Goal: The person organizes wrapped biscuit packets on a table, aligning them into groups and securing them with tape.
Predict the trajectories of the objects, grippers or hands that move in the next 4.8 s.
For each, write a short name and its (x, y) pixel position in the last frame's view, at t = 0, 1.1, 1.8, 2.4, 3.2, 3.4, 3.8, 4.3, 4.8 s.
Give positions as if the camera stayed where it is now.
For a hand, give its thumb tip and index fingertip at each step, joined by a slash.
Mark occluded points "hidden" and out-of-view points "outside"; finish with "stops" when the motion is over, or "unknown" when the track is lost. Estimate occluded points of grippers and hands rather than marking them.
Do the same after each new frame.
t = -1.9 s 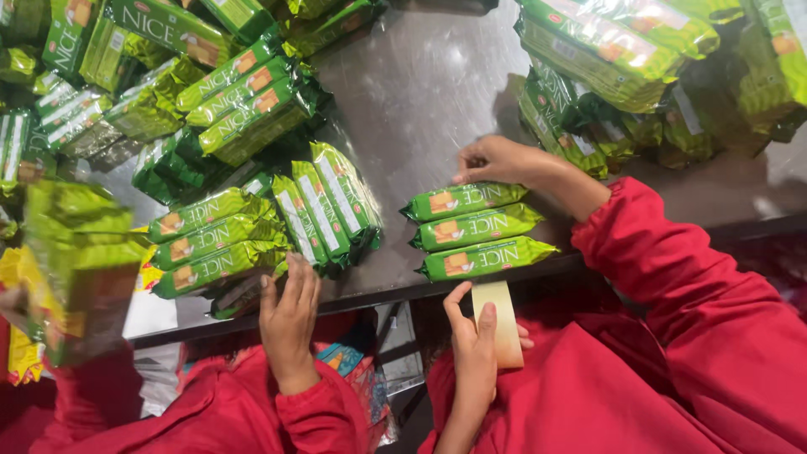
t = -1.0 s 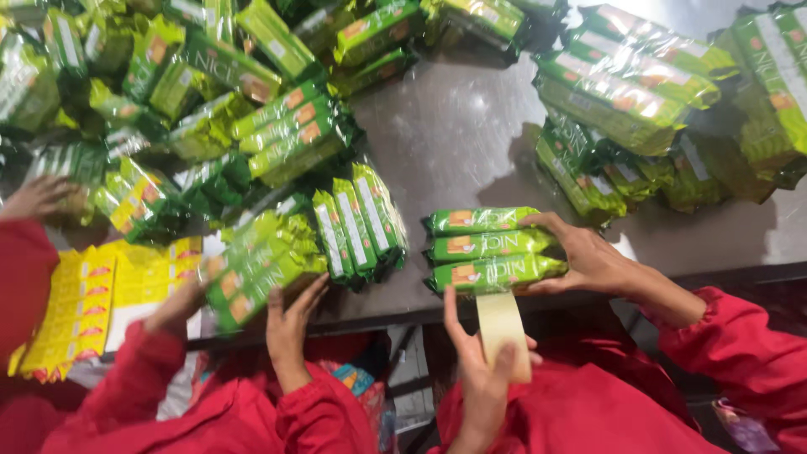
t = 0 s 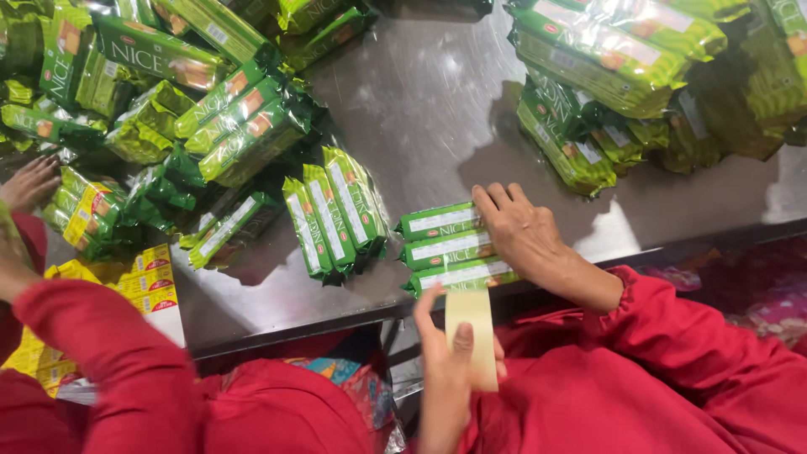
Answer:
roll of clear tape: (470, 338) (486, 338) (494, 328) (402, 245) (289, 301) (220, 335) (412, 241) (248, 176) (393, 220)
bundle of three green biscuit packets: (460, 250) (457, 221) (351, 220) (105, 252) stops
bundle of three green biscuit packets: (775, 63) (775, 63) (775, 63) (775, 63) (367, 240) (166, 252) stops
bundle of three green biscuit packets: hidden hidden hidden hidden (531, 123) (531, 123) (433, 77) (315, 184) (314, 227)
green biscuit packet: hidden hidden hidden outside outside outside outside outside (431, 36)
left hand: (459, 318)/(447, 285) (289, 271)/(278, 247) (514, 342)/(528, 355) (399, 233)/(422, 240) (261, 296)/(279, 278) (198, 286)/(181, 262) (122, 188)/(128, 174) (264, 222)/(239, 211) (422, 238)/(429, 232)
right hand: (489, 225)/(480, 186) (475, 262)/(456, 220) (360, 281)/(285, 220) outside (423, 184)/(409, 141) (346, 177)/(348, 140) (477, 65)/(458, 33) (365, 177)/(345, 172) (441, 39)/outside

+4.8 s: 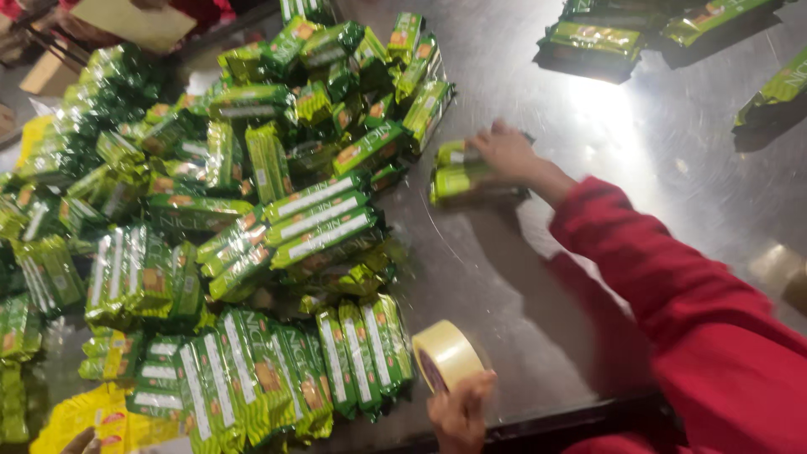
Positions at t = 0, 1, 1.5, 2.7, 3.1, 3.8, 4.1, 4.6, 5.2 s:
roll of clear tape: (448, 359) (456, 351) (427, 392) (429, 394) (434, 397) (445, 367) (440, 377) outside outside
green biscuit packet: (477, 184) (508, 321) (550, 440) outside stops
green biscuit packet: (479, 153) (629, 296) (629, 296) (534, 356) (541, 406) (540, 366) (540, 366) (540, 366) (523, 383)
green biscuit packet: (427, 113) (427, 113) (427, 113) hidden hidden (447, 146) (528, 215) (502, 329) (502, 382)
left hand: (478, 381)/(484, 373) (495, 328)/(484, 319) (429, 404)/(443, 385) (438, 401)/(452, 383) (475, 415)/(480, 404) (497, 387)/(495, 372) (483, 398)/(488, 386) outside outside
right hand: (484, 183)/(472, 143) (510, 343)/(528, 305) (577, 424)/(560, 401) (530, 375)/(520, 337) (556, 408)/(534, 386) (473, 155)/(443, 135) (526, 224)/(532, 173) (522, 320)/(498, 284) (538, 392)/(494, 331)

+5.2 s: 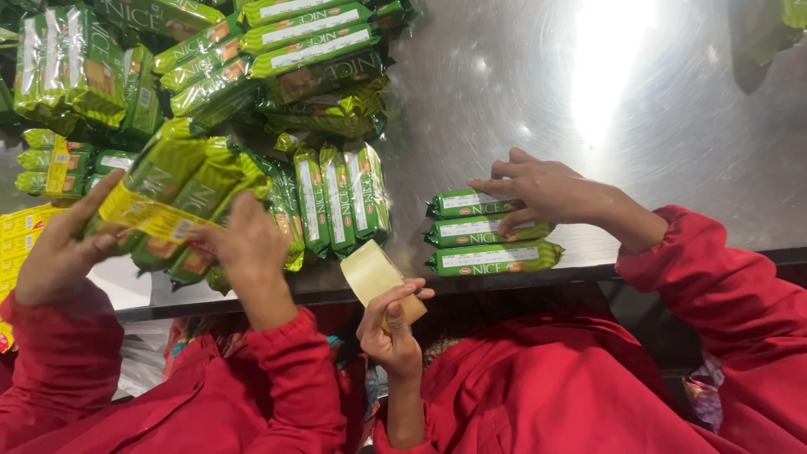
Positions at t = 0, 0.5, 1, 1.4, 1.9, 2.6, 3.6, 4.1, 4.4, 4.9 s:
roll of clear tape: (382, 285) (398, 288) (420, 266) (482, 295) (511, 325) (493, 300) (506, 270) (499, 328) stops
green biscuit packet: (494, 259) (494, 259) (494, 259) (494, 259) (494, 259) (494, 239) (461, 268) (490, 253) (490, 253) (469, 203)
green biscuit packet: (488, 230) (485, 224) (472, 202) (507, 211) (507, 211) (493, 208) (459, 238) (485, 224) (485, 224) (470, 176)
green biscuit packet: (482, 202) (479, 196) (467, 179) (501, 182) (501, 182) (493, 177) (472, 209) (481, 197) (481, 197) (472, 152)
left hand: (393, 301)/(408, 286) (396, 309)/(414, 279) (406, 280)/(405, 240) (473, 296)/(462, 256) (502, 307)/(490, 282) (492, 271)/(468, 237) (500, 257)/(474, 217) (486, 289)/(506, 299) (485, 290)/(501, 290) (503, 309)/(518, 318)
right hand: (502, 237)/(469, 182) (491, 226)/(468, 180) (470, 206)/(441, 155) (486, 328)/(487, 294) (477, 169)/(490, 167) (526, 255)/(517, 180) (514, 226)/(506, 185) (570, 189)/(569, 178) (498, 300)/(479, 278) (478, 234)/(462, 144)

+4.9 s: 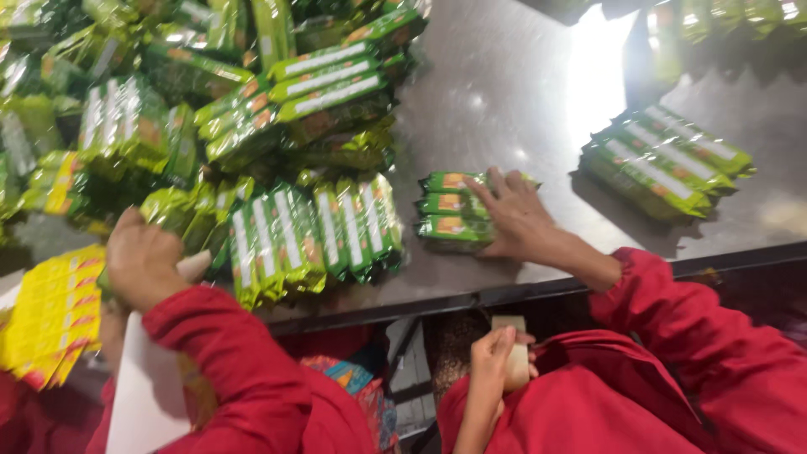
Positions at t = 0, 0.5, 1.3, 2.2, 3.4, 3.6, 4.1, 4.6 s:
roll of clear tape: (509, 352) (501, 338) (452, 300) (394, 205) (421, 225) (393, 257) (404, 306) (484, 310)
green biscuit packet: (469, 230) (319, 253) hidden hidden hidden hidden hidden hidden
green biscuit packet: (469, 204) (311, 225) hidden hidden hidden hidden hidden hidden
green biscuit packet: (469, 183) (304, 200) hidden hidden hidden hidden hidden hidden
bundle of three green biscuit packets: (666, 161) (666, 161) (309, 232) (291, 184) stops
bundle of three green biscuit packets: hidden outside outside (652, 5) (489, 199) (486, 238) stops
left hand: (510, 331)/(526, 341) (506, 339)/(515, 350) (506, 288)/(509, 286) (413, 205)/(414, 197) (433, 211)/(439, 204) (368, 255)/(395, 250) (376, 301)/(407, 287) (474, 294)/(466, 260)
right hand: (480, 259)/(458, 176) (367, 270)/(333, 189) (346, 269)/(291, 215) (599, 9)/outside (494, 241)/(489, 160) (517, 269)/(463, 200) (500, 259)/(459, 211) (493, 305)/(487, 269)

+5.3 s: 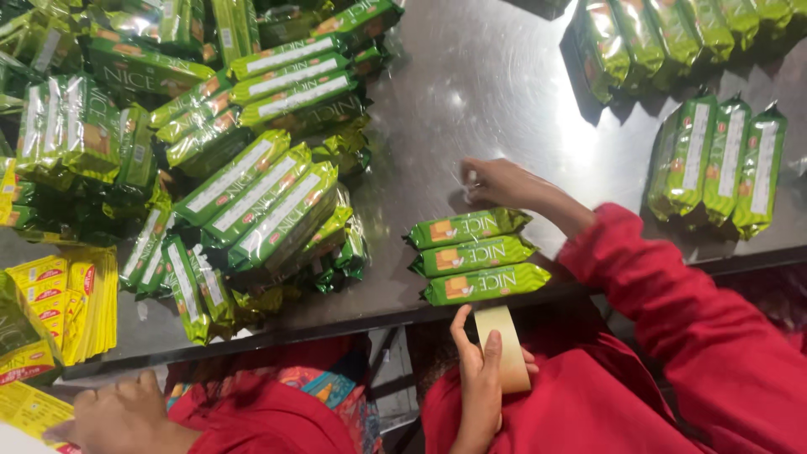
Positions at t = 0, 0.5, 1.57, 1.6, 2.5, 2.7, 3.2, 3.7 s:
roll of clear tape: (501, 348) (479, 323) (477, 355) (477, 350) (488, 356) (494, 340) (439, 306) (428, 243)
bundle of three green biscuit packets: (477, 256) (472, 238) (467, 257) (466, 254) (454, 228) (451, 193) (434, 169) (249, 25)
left hand: (493, 330)/(474, 307) (484, 337)/(423, 281) (476, 321)/(468, 312) (475, 322)/(472, 316) (484, 326)/(502, 338) (495, 332)/(510, 344) (447, 307)/(466, 312) (470, 247)/(473, 238)
right hand: (471, 203)/(470, 186) (509, 275)/(506, 209) (486, 241)/(479, 211) (485, 240)/(479, 211) (468, 282)/(440, 211) (456, 220)/(452, 156) (440, 209)/(436, 128) (299, 115)/(294, 39)

